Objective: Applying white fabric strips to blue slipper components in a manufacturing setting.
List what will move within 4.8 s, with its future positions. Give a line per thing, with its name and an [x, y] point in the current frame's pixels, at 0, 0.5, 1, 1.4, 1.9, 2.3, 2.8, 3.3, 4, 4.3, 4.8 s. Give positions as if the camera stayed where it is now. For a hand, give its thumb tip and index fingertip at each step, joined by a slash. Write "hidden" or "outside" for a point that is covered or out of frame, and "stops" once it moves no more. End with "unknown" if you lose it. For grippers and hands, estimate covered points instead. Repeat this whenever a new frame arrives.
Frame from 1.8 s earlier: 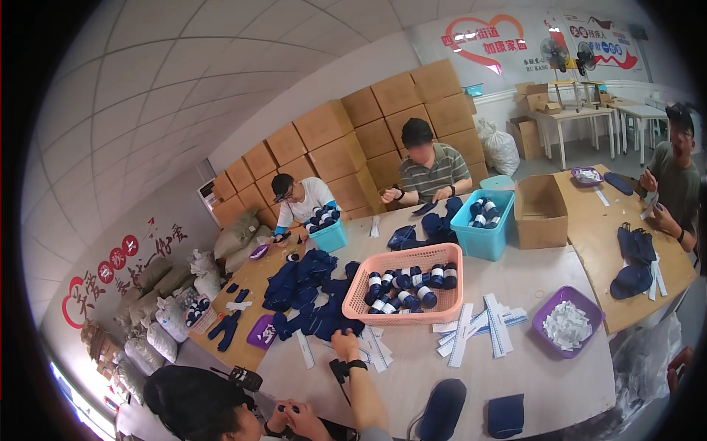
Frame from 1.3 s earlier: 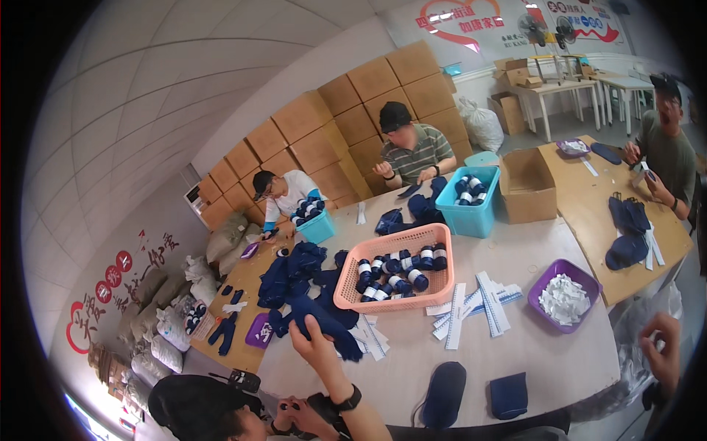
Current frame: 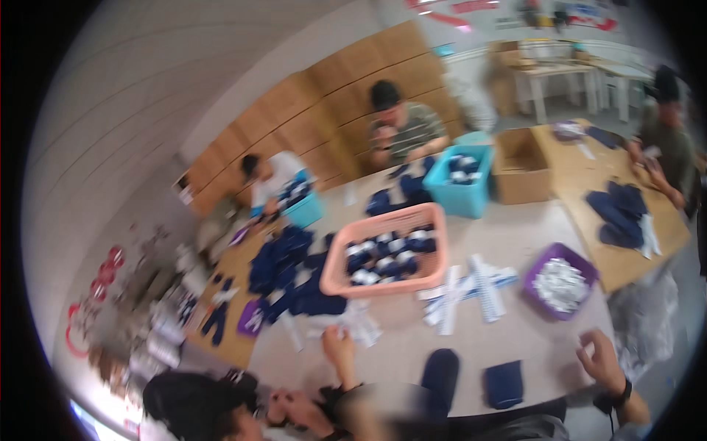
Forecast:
second bunch of navy fabric pieces: [313, 300] [308, 294] [308, 296] [296, 288] [564, 197] [616, 246] [616, 246] [616, 246] [600, 246] [621, 228] [624, 237]
left hand: [348, 329]/[338, 325] [347, 304]/[326, 298] [323, 291]/[317, 291] [277, 273]/[268, 278] [532, 181]/[529, 178] [496, 278]/[502, 277] [482, 412]/[482, 403] [498, 368]/[494, 364] [477, 395]/[470, 393] [471, 399]/[463, 398] [478, 398]/[469, 399]
right hand: [580, 354]/[586, 341] [555, 369]/[558, 355] [555, 373]/[559, 356] [553, 381]/[559, 365] [545, 374]/[553, 362] [545, 375]/[552, 366] [649, 303]/[652, 300] [619, 256]/[622, 253] [606, 252]/[606, 251] [637, 224]/[639, 222] [601, 266]/[603, 259]

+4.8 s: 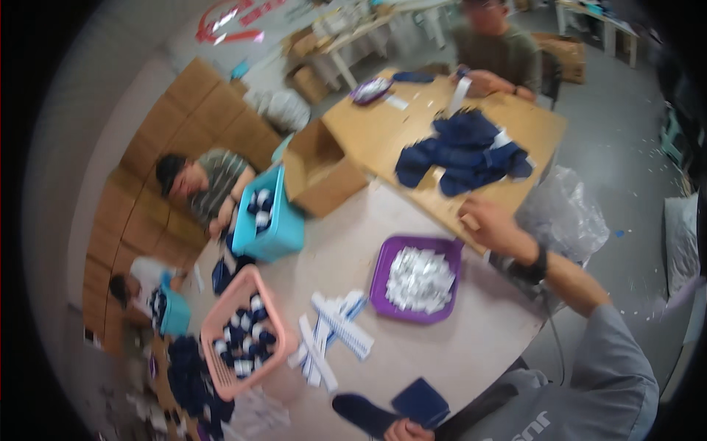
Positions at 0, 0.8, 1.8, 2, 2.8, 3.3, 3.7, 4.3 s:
navy oval fabric piece with black straps: [363, 415] [363, 415] [419, 420] [429, 419] [454, 385] [432, 414] [424, 410] [418, 412]
left hand: [409, 423]/[405, 422] [370, 433]/[367, 431] outside [440, 428]/[411, 420] outside [434, 431]/[421, 423] [440, 419]/[434, 417] [429, 418]/[425, 413]
right hand: [465, 226]/[464, 218] [453, 417]/[432, 410] [445, 422]/[446, 408] [451, 437]/[453, 421] [459, 351]/[453, 356] [435, 416]/[425, 413] [431, 413]/[422, 408] [426, 418]/[416, 412]

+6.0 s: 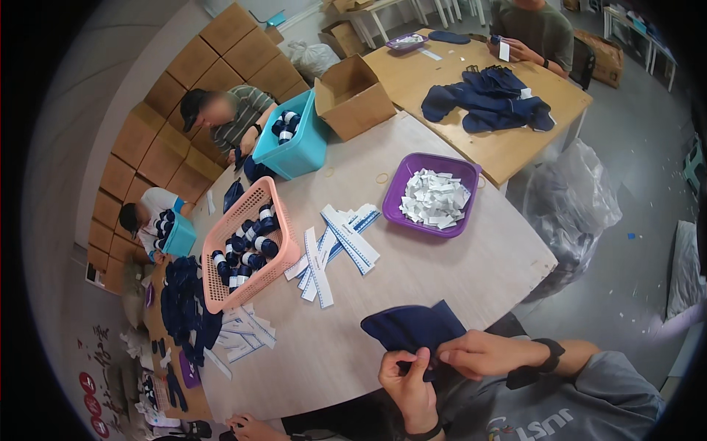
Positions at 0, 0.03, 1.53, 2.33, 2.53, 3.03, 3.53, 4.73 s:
navy oval fabric piece with black straps: [405, 332] [406, 332] [445, 353] [403, 345] [405, 341] [456, 349] [374, 341] [422, 322]
folded navy cloth square: [445, 318] [445, 318] [445, 318] [445, 318] [445, 318] [445, 318] [433, 328] [428, 308]
left hand: [427, 350]/[411, 356] [427, 349]/[410, 356] [451, 359]/[434, 368] [428, 356]/[416, 355] [433, 351]/[424, 354] [453, 359]/[447, 365] [391, 354]/[380, 343] [429, 340]/[419, 330]
right hand: [440, 361]/[442, 373] [440, 363]/[443, 374] [426, 342]/[437, 351] [443, 358]/[453, 361] [435, 376]/[452, 376] [435, 352]/[465, 359] [459, 359]/[442, 343] [454, 334]/[438, 318]

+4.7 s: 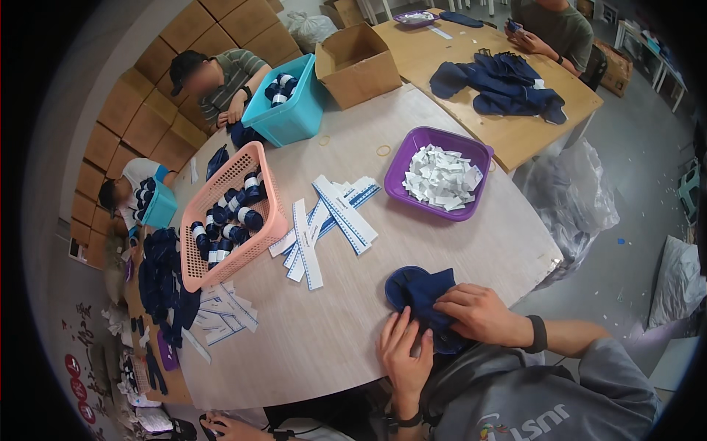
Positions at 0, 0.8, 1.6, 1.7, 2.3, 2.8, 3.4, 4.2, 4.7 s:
navy oval fabric piece with black straps: [420, 311] [422, 308] [421, 308] [420, 309] [419, 304] [414, 299] [434, 326] [434, 326] [431, 317]
folded navy cloth square: [431, 298] [428, 310] [426, 311] [425, 311] [425, 311] [419, 306] [441, 333] [441, 337] hidden
left hand: [426, 331]/[416, 320] [422, 334]/[386, 308] [444, 359]/[435, 343] [443, 359]/[435, 344] [438, 341]/[424, 337] [434, 343]/[435, 326] [443, 355]/[443, 338] [439, 355]/[438, 340] [428, 328]/[416, 316]
right hand: [453, 325]/[438, 308] [456, 340]/[437, 319] [441, 344]/[417, 317] [442, 343]/[417, 317] [448, 343]/[446, 326] [436, 320]/[438, 306] [458, 353]/[455, 335] [450, 342]/[451, 324] [441, 329]/[440, 311]

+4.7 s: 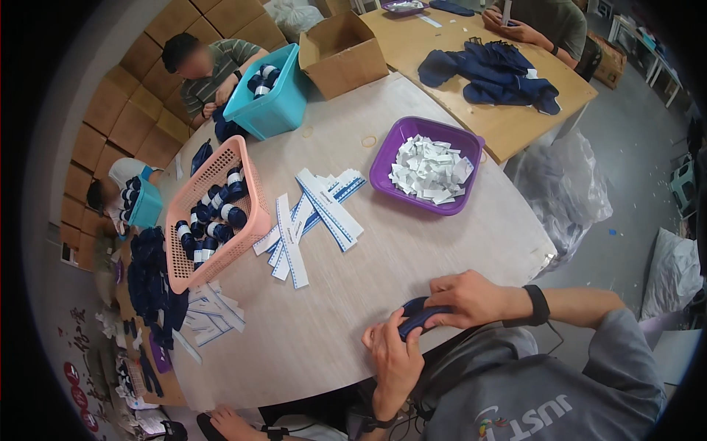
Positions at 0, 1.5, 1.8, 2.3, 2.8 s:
navy oval fabric piece with black straps: [420, 315] [442, 334] [437, 333] [305, 276] [355, 293]
left hand: [418, 327]/[404, 314] [439, 343]/[436, 324] [436, 346]/[430, 323] [319, 285]/[305, 281] [366, 301]/[350, 303]
right hand: [431, 328]/[429, 308] [452, 333]/[452, 321] [448, 327]/[452, 320] [444, 314]/[447, 293] [467, 322]/[467, 307]

